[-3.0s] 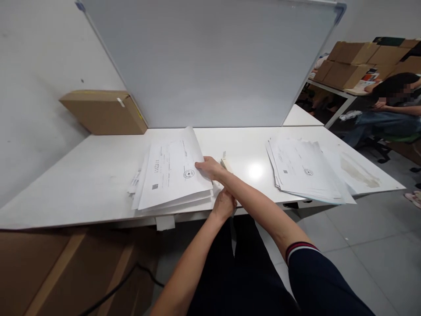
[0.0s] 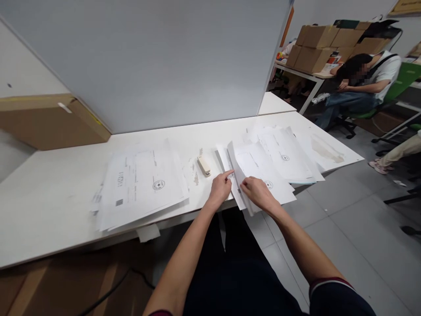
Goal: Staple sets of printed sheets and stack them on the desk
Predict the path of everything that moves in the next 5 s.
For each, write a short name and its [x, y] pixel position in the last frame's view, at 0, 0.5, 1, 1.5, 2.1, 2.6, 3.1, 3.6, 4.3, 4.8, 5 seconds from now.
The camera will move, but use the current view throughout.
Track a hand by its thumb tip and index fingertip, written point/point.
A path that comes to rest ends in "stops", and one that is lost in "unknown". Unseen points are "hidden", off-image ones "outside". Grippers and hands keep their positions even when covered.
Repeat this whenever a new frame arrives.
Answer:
set of printed sheets: [258, 176] [239, 175] [197, 166] [196, 160] [215, 156] [214, 146] [227, 168] [228, 187] [253, 211] [249, 204] [249, 204]
left hand: [228, 180]/[233, 171] [229, 173]/[229, 169] [191, 176]/[185, 168] [191, 172]/[186, 163] [192, 172]/[191, 161] [191, 165]/[194, 158] [195, 176]/[173, 160] [199, 185]/[202, 180] [197, 176]/[205, 166] [198, 178]/[211, 171] [199, 179]/[211, 172]
right hand: [242, 183]/[244, 186] [229, 200]/[228, 202] [271, 181]/[280, 172] [279, 156]/[289, 147] [242, 157]/[239, 151] [239, 162]/[235, 159] [273, 153]/[264, 156] [266, 169]/[267, 177] [266, 205]/[263, 208] [262, 197]/[258, 201] [261, 197]/[257, 200]

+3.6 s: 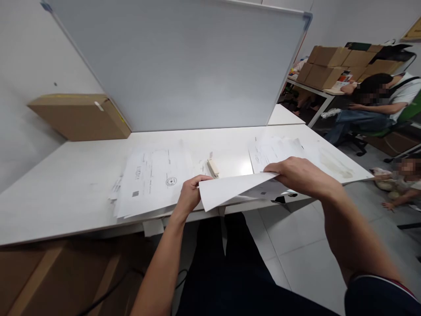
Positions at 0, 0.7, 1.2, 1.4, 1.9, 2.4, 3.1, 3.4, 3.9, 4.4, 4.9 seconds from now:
set of printed sheets: [238, 188] [258, 216] [255, 209] [254, 208] [259, 159] [157, 176] [149, 185] stops
set of printed sheets: hidden hidden hidden hidden hidden [280, 166] [281, 165] [277, 165] [251, 190] [246, 201] [246, 200]
left hand: [209, 184]/[212, 181] [207, 177]/[215, 168] [207, 179]/[220, 173] [208, 180]/[220, 175] [219, 190]/[225, 188] [221, 196]/[228, 188] [222, 192]/[230, 190] [227, 189]/[231, 185] [237, 186]/[238, 185] [235, 194]/[235, 195] [234, 191]/[236, 191]
right hand: [274, 175]/[275, 182] [272, 211]/[267, 215] [268, 203]/[264, 207] [267, 203]/[262, 207] [273, 168]/[271, 167] [179, 167]/[182, 168] [258, 180]/[264, 174] [264, 176]/[264, 180] [261, 180]/[259, 186] [262, 165]/[270, 162] [288, 155]/[287, 156]

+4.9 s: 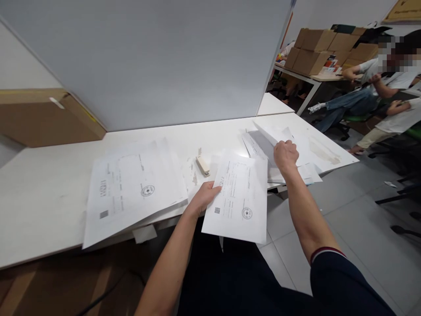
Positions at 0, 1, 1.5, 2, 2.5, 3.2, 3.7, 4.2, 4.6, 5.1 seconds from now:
set of printed sheets: [238, 198] [238, 184] [237, 142] [230, 152] [215, 147] [221, 176] [228, 176] [246, 207] [259, 220] [250, 208]
left hand: [226, 188]/[228, 189] [227, 177]/[227, 175] [208, 171]/[211, 161] [202, 172]/[205, 166] [191, 171]/[175, 156] [201, 186]/[201, 190] [202, 184]/[202, 186] [205, 186]/[208, 187] [200, 179]/[205, 169] [199, 183]/[205, 167]
right hand: [279, 146]/[278, 148] [245, 178]/[247, 177] [266, 155]/[265, 156] [249, 165]/[246, 161] [261, 150]/[258, 150] [253, 165]/[253, 171] [262, 163]/[261, 169] [267, 196]/[268, 200] [276, 206]/[274, 210] [263, 198]/[263, 201]

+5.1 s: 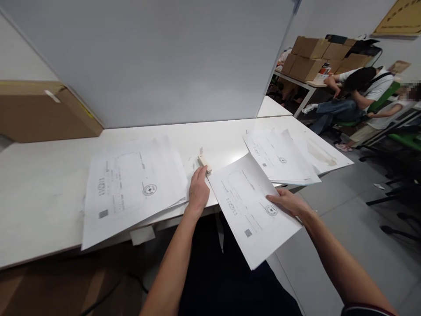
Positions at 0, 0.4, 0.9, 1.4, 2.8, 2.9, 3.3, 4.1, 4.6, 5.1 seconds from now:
set of printed sheets: [254, 207] [250, 204] [183, 179] [112, 195] [161, 185] stops
set of printed sheets: [278, 155] [278, 155] [278, 155] [278, 155] [279, 156] [279, 155] [234, 177] [228, 168] [224, 148] [215, 140]
right hand: [266, 197]/[265, 201] [264, 195]/[263, 199] [221, 166]/[220, 167] [169, 165]/[173, 164] [258, 167]/[257, 168] [260, 167]/[257, 167] [226, 203]/[220, 204] [249, 165]/[251, 156] [245, 161]/[238, 157] [249, 161]/[243, 163]

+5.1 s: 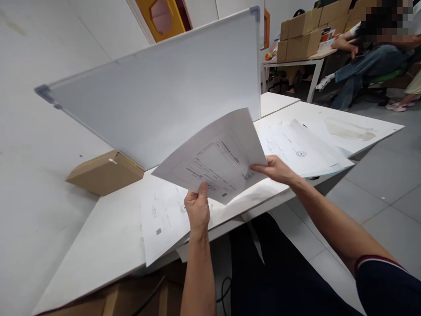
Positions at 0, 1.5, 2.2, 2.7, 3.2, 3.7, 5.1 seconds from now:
set of printed sheets: [214, 160] [278, 211] [277, 200] [187, 191] [180, 207] stops
set of printed sheets: [296, 149] [296, 149] [296, 149] [296, 149] [296, 149] [294, 149] [245, 193]
left hand: [204, 184]/[201, 176] [219, 190]/[222, 180] [219, 197]/[226, 182] unknown
right hand: [252, 167]/[249, 170] [291, 197]/[288, 203] [289, 190]/[283, 189] [213, 181]/[209, 181] [184, 189]/[193, 185] [269, 163]/[278, 158] [270, 160]/[277, 156]

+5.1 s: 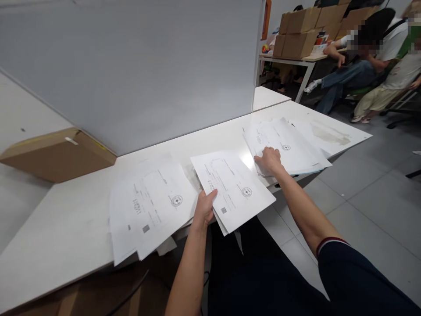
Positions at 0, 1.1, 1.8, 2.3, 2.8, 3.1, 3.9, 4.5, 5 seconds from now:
set of printed sheets: [232, 187] [236, 180] [194, 191] [231, 192] [233, 189] [227, 160] [221, 154] [217, 158] [263, 209]
left hand: [219, 189]/[219, 183] [222, 186]/[217, 181] [172, 191]/[174, 184] [206, 185]/[209, 189] [205, 184]/[207, 183] [197, 184]/[184, 176] [202, 177]/[198, 167] [196, 178]/[195, 173] [208, 188]/[203, 175]
right hand: [258, 156]/[265, 152] [250, 163]/[253, 163] [285, 160]/[288, 166] [259, 173]/[255, 175] [262, 177]/[252, 174] [259, 164]/[255, 159] [244, 166]/[239, 165] [250, 174]/[246, 176] [277, 201]/[273, 200]

